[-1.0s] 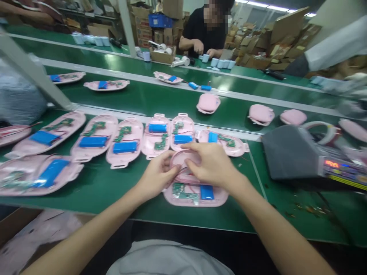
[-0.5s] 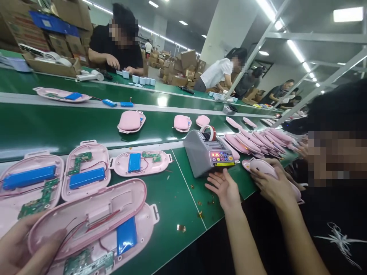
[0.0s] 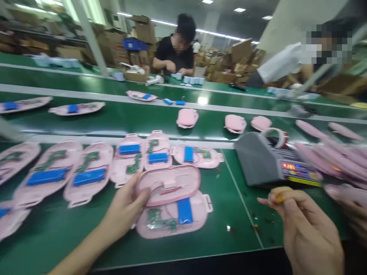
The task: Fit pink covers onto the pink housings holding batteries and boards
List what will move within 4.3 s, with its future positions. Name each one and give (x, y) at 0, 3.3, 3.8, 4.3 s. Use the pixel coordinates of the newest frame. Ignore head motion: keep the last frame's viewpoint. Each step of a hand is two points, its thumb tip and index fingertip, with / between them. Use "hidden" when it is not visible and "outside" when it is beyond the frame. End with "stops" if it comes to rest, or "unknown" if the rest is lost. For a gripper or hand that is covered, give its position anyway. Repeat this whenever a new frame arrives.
pink housing with battery and board: (172, 216) (172, 216) (176, 233) (172, 230)

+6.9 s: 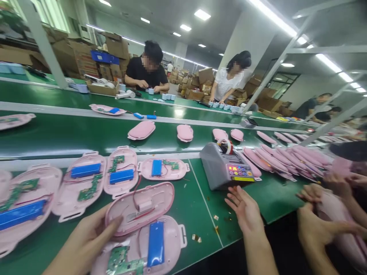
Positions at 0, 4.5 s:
right hand: (238, 188)/(237, 189) (295, 195)/(281, 193)

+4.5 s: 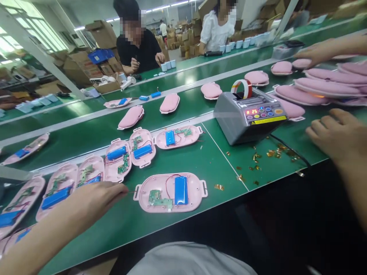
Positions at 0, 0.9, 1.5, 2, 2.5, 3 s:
pink cover with wires: hidden (177, 157) (149, 172) (146, 176) (151, 170) (155, 166)
right hand: (353, 122)/(325, 125) (183, 145)/(190, 144) (136, 166)/(134, 157) (136, 170)/(134, 169) (269, 130)/(260, 141) (264, 136)/(267, 141)

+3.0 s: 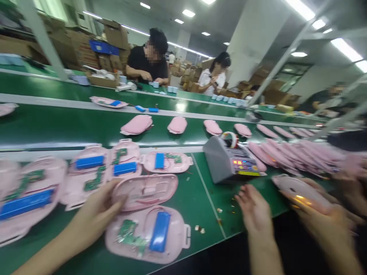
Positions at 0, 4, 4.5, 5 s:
pink housing with battery and board: (146, 233) (163, 216) (150, 224) (150, 224)
pink cover with wires: hidden outside (164, 201) (146, 205)
left hand: (128, 194)/(133, 185) (145, 200)/(150, 201) (124, 204)/(132, 206) (126, 197)/(114, 189)
right hand: (249, 187)/(248, 190) (243, 219)/(242, 201) (152, 187)/(140, 192) (132, 188)/(129, 183)

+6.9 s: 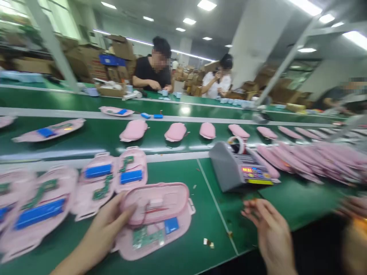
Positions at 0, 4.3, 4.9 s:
left hand: (137, 202)/(138, 194) (139, 232)/(133, 231) (119, 231)/(130, 230)

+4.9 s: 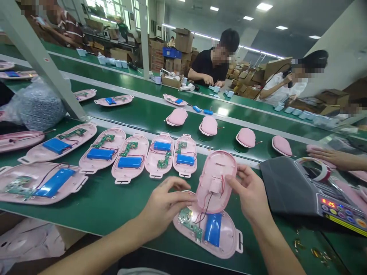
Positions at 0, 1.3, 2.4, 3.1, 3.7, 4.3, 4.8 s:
pink cover with wires: (216, 182) (198, 192) (198, 190) (195, 191) (201, 193) (206, 194) hidden
left hand: (190, 198)/(198, 201) (191, 189)/(194, 186) (188, 185)/(193, 184) (191, 187)/(180, 178) (196, 188)/(195, 186) (208, 191)/(203, 179) unknown
right hand: (225, 174)/(229, 168) (196, 180)/(206, 186) (201, 178)/(202, 183) (193, 183)/(202, 184) (200, 183)/(205, 186) (198, 188)/(203, 181) (295, 202)/(283, 203)

